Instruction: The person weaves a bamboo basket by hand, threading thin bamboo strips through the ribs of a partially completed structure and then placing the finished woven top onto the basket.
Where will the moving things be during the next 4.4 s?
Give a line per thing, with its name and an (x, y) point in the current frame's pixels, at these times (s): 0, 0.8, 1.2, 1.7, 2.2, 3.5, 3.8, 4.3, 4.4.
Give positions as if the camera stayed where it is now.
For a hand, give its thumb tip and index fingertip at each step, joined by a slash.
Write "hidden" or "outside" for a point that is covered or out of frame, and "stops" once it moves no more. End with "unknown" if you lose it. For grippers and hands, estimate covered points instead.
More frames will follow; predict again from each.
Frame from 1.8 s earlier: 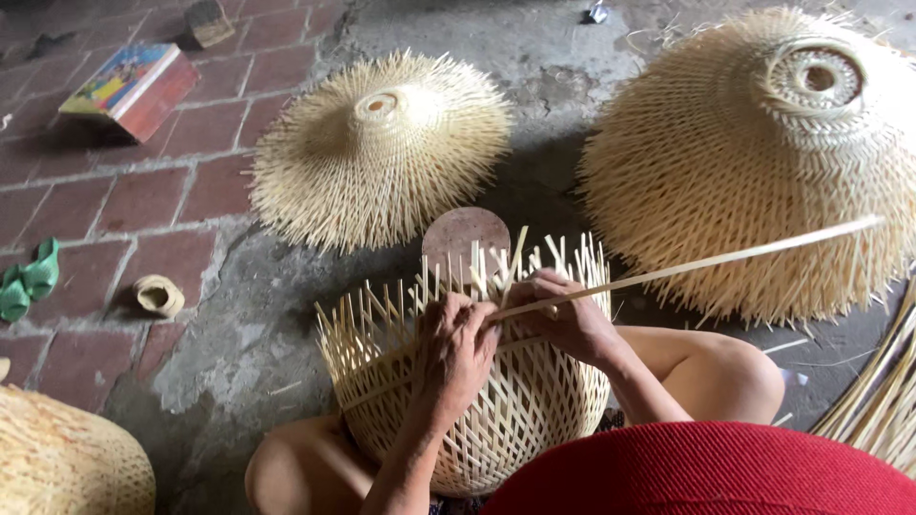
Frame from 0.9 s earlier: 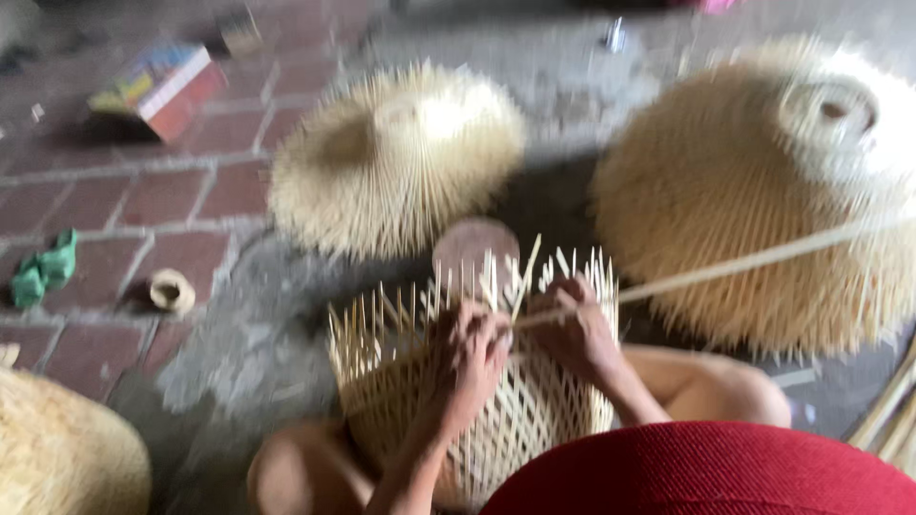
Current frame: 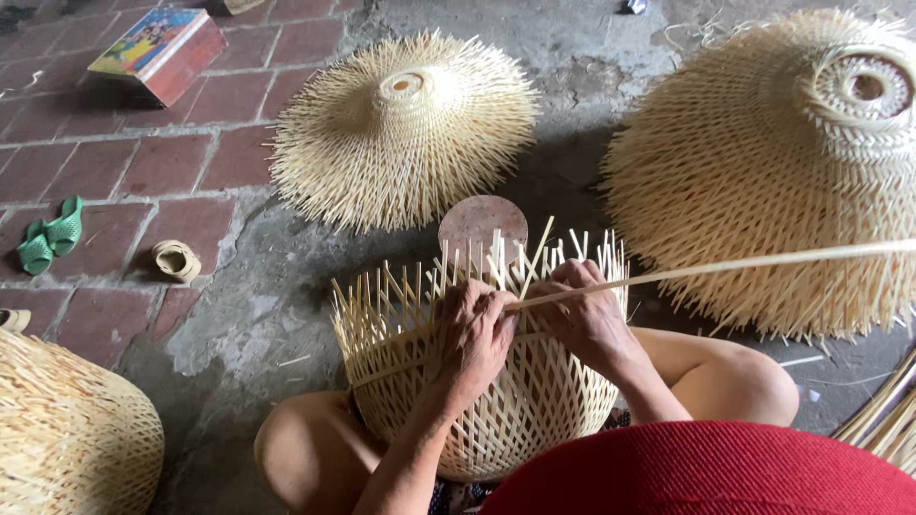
long thin bamboo strip: (701, 270) (699, 274) (663, 285) (652, 291) (675, 279) (636, 313) (625, 306) (638, 308) (641, 311)
left hand: (515, 319)/(510, 303) (514, 326)/(509, 311) (519, 327)/(511, 319) (524, 329)/(515, 320) (518, 328)/(508, 315) (524, 336)/(519, 316) (524, 337)/(516, 319) stops
right hand: (540, 306)/(536, 298) (536, 314)/(533, 304) (571, 295)/(553, 282) (543, 321)/(541, 312) (536, 318)/(534, 305) (528, 316)/(531, 293) (558, 308)/(552, 290) (535, 323)/(536, 296) (529, 327)/(532, 297)

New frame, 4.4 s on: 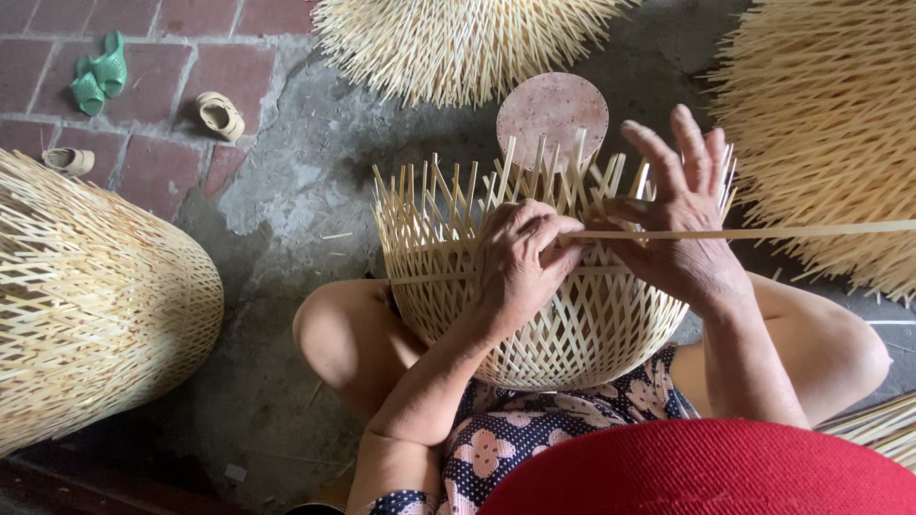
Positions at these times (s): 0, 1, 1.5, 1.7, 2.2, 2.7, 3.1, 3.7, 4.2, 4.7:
partly woven bamboo basket: (555, 293) (551, 296) (554, 295) (553, 291) (567, 289) (570, 295) (570, 295) (562, 296) (562, 290) (570, 281)
long thin bamboo strip: (744, 233) (752, 168) (741, 194) (747, 187) (766, 224) (765, 227) (767, 219) (761, 222) (745, 217) (737, 221)
left hand: (581, 247)/(570, 232) (572, 234)/(567, 223) (573, 235)/(565, 231) (576, 248)/(570, 225) (581, 226)/(568, 234) (593, 228)/(575, 227) (598, 229)/(574, 229) (597, 229)/(566, 234) (594, 218)/(579, 198) (578, 291)/(559, 234)
right hand: (588, 239)/(597, 203) (582, 243)/(588, 234) (593, 242)/(617, 213) (670, 192)/(680, 195) (646, 238)/(646, 233) (635, 239)/(638, 238) (621, 252)/(623, 247) (609, 267)/(609, 244) (610, 260)/(609, 241) (626, 246)/(632, 241)

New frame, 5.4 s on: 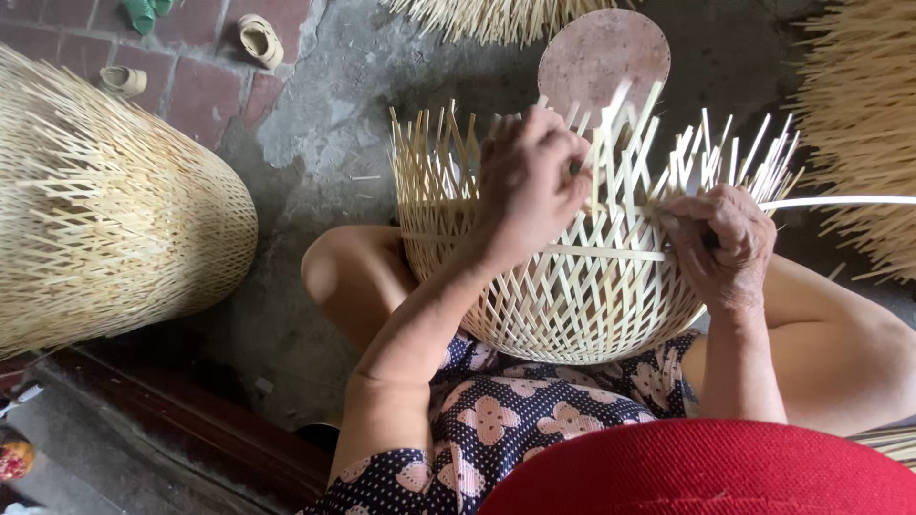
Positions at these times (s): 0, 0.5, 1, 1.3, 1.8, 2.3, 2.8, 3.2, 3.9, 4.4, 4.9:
partly woven bamboo basket: (572, 250) (575, 249) (579, 254) (587, 246) (579, 251) (567, 253) (554, 247) (560, 225) (538, 239) (555, 246) (560, 255)
long thin bamboo strip: (780, 205) (782, 198) (800, 196) (801, 195) (799, 196) (780, 226) (873, 188) (904, 179) (857, 193) (785, 215) (716, 212)
left hand: (591, 173)/(573, 165) (609, 172)/(603, 131) (633, 176)/(625, 156) (606, 176)/(586, 114) (621, 256)/(608, 184) (601, 245)/(602, 186) (526, 220)/(496, 174) (440, 214)/(410, 176) (395, 211)/(385, 197) (363, 248)/(365, 240) (378, 212)/(382, 201)
right hand: (661, 206)/(665, 209) (656, 206)/(668, 207) (654, 210)/(662, 208) (660, 212)/(667, 206) (651, 218)/(660, 210) (748, 226)/(760, 196) (738, 198)/(756, 167) (758, 194)/(774, 158) (752, 195)/(753, 175) (757, 208)/(726, 201) (744, 202)/(727, 182)

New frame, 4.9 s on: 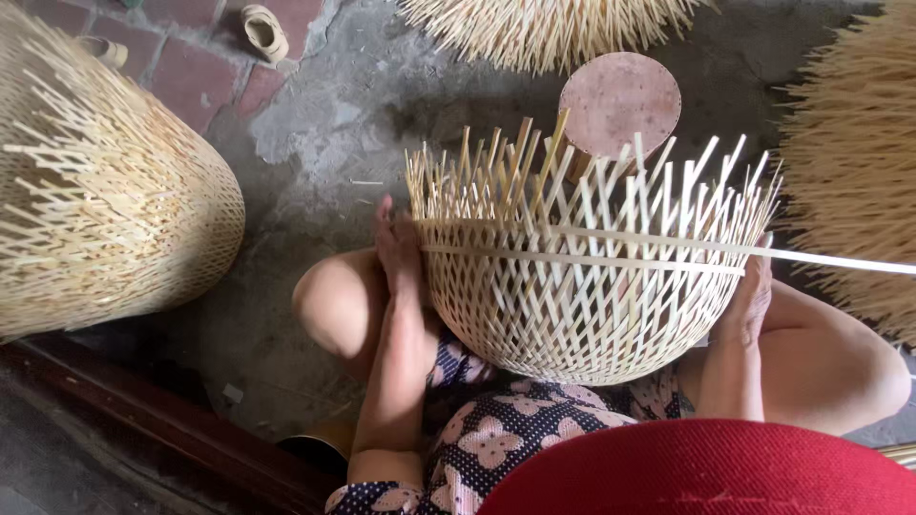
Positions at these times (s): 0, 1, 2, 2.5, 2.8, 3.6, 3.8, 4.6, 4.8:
partly woven bamboo basket: (580, 272) (599, 281) (602, 283) (605, 286) (600, 286) (593, 280) (594, 286) (609, 276) (622, 267)
long thin bamboo strip: (744, 250) (769, 278) (788, 273) (795, 279) (802, 278) (816, 247) (819, 255) (811, 256) (805, 259)
left hand: (397, 202)/(399, 191) (608, 239)/(611, 218) (629, 250)/(638, 195) (632, 252)/(629, 164) (631, 245)/(630, 155) (623, 234)/(627, 160) (627, 252)/(627, 161) (621, 254)/(656, 218) (612, 234)/(627, 180)
right hand: (763, 244)/(744, 222) (632, 256)/(641, 241) (722, 223)/(700, 215) (630, 234)/(673, 189) (678, 253)/(694, 242) (675, 255)/(708, 233) (678, 248)/(691, 243) (666, 247)/(680, 243) (703, 283)/(725, 285)

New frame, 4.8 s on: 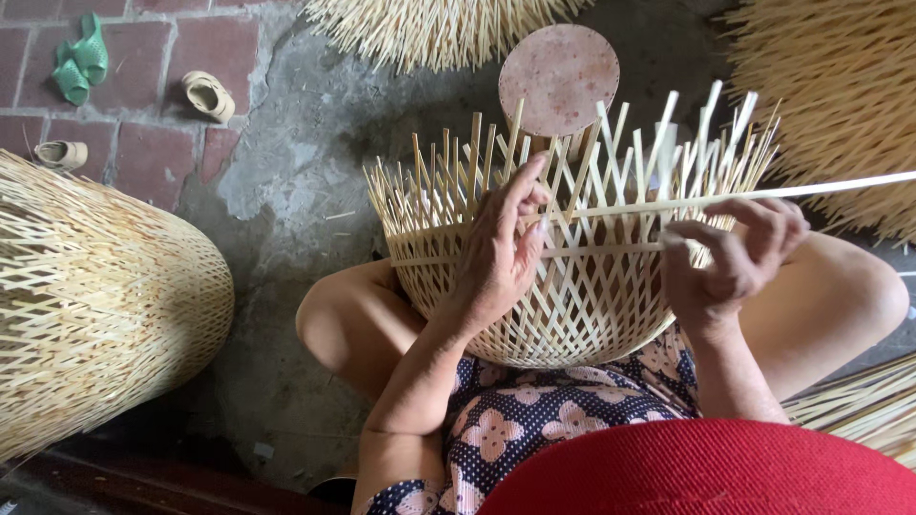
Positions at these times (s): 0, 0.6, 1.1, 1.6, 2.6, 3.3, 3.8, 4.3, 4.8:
partly woven bamboo basket: (561, 250) (560, 254) (568, 260) (569, 264) (569, 261) (571, 254) (573, 261) (567, 268) (566, 277)
long thin bamboo strip: (730, 197) (739, 197) (732, 213) (737, 232) (746, 225) (768, 192) (783, 201) (789, 204) (802, 199)
left hand: (548, 218)/(535, 167) (564, 224)/(550, 167) (571, 228)/(564, 215) (582, 238)/(574, 198) (584, 237)/(570, 166) (582, 242)/(558, 159) (581, 236)/(588, 186) (584, 235)/(587, 214) (592, 234)/(597, 197)
right hand: (651, 242)/(671, 239) (669, 231)/(675, 219) (658, 181)/(633, 177) (656, 215)/(643, 202) (634, 217)/(629, 215) (694, 231)/(720, 241) (623, 227)/(631, 198) (607, 233)/(635, 228) (606, 235)/(617, 210)

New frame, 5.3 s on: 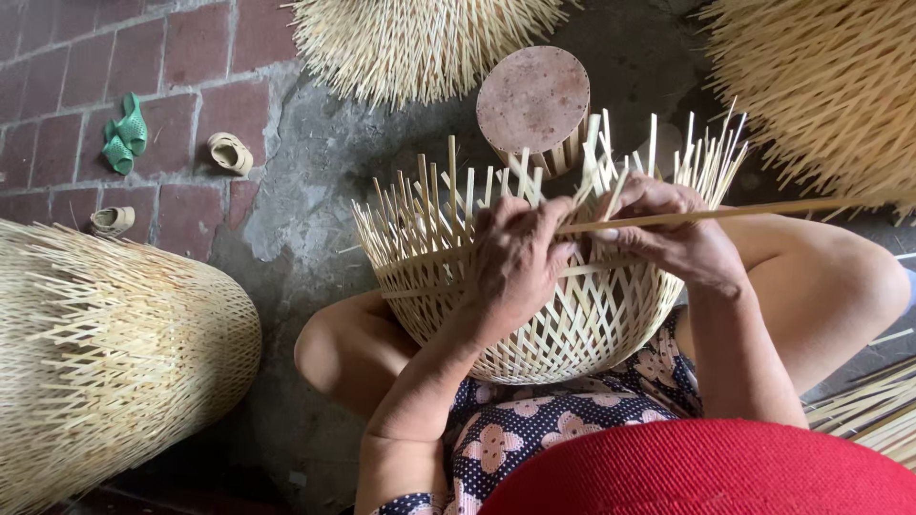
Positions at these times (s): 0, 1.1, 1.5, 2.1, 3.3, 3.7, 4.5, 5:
partly woven bamboo basket: (547, 279) (544, 275) (547, 269) (539, 272) (524, 287) (521, 291) (515, 281) (509, 293)
long thin bamboo strip: (730, 212) (765, 187) (728, 195) (719, 195) (734, 204) (713, 223) (700, 208) (691, 221)
left hand: (575, 237)/(565, 216) (573, 253)/(562, 181) (560, 236)/(528, 181) (535, 261)/(521, 231) (537, 267)/(543, 238) (536, 256)/(540, 241) (537, 253)/(533, 241) (529, 287)/(525, 261)
right hand: (614, 236)/(606, 228) (646, 221)/(651, 209) (627, 223)/(633, 224) (625, 225)/(632, 225) (559, 218)/(565, 192) (545, 228)/(547, 208) (544, 210)/(541, 162) (522, 231)/(532, 212)

